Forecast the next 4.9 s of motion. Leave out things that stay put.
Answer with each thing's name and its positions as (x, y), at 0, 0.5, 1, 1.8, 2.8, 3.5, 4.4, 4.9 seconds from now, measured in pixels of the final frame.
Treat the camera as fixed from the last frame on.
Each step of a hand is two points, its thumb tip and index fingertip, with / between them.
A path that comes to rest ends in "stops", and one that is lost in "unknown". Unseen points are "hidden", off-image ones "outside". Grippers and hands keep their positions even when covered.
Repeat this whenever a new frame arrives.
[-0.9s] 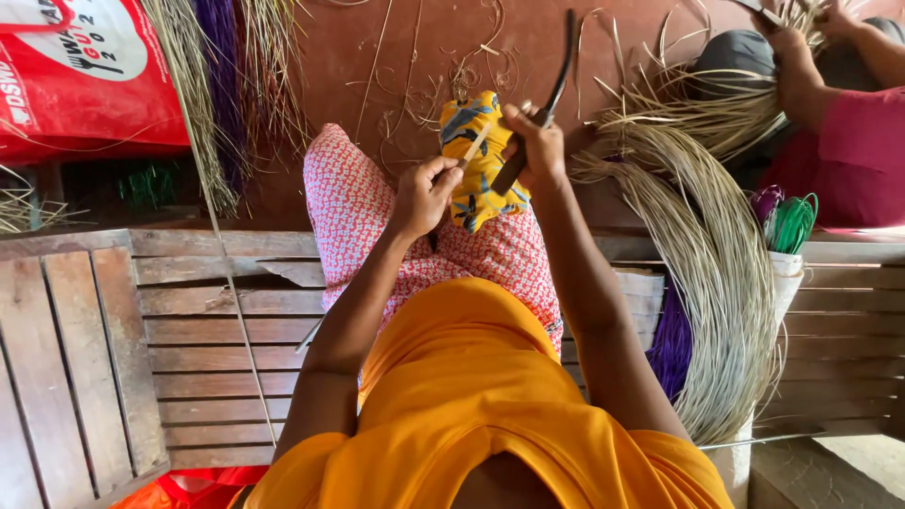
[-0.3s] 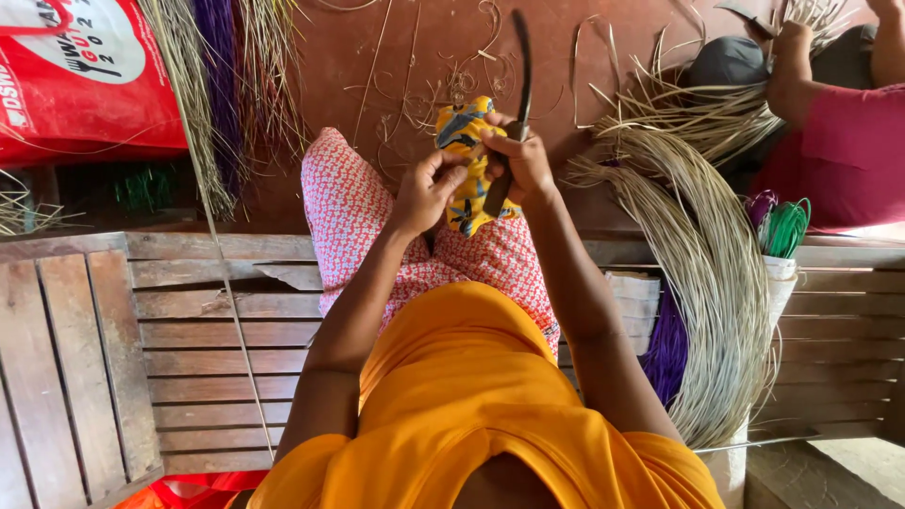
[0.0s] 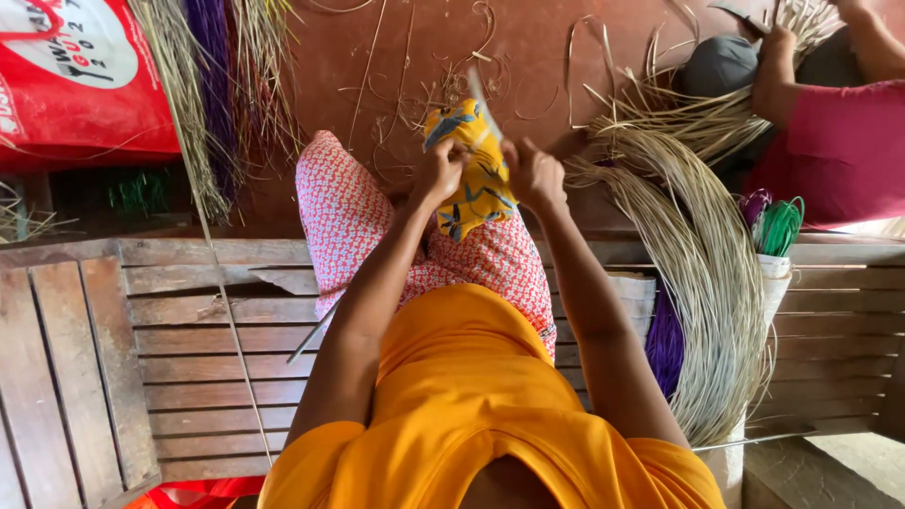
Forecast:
curved knife with wooden handle: (495, 131) (485, 164) (485, 166) (490, 158) (485, 170) (490, 169) (489, 133) (529, 135)
long thin plant strip: (433, 191) (429, 195) (436, 190) (459, 166) (449, 173) (454, 171) (409, 214) (419, 207)
left hand: (469, 154)/(467, 152) (460, 157)/(460, 157) (461, 160)/(459, 161) (457, 172)/(454, 175) (458, 166)/(454, 167) (455, 174)/(450, 174) (447, 182)/(444, 183) (463, 178)/(461, 170)
right hand: (502, 143)/(517, 158) (478, 165)/(493, 178) (480, 166)/(494, 175) (491, 165)/(508, 176) (482, 172)/(499, 179) (486, 170)/(505, 179) (461, 136)/(466, 146) (501, 123)/(502, 142)

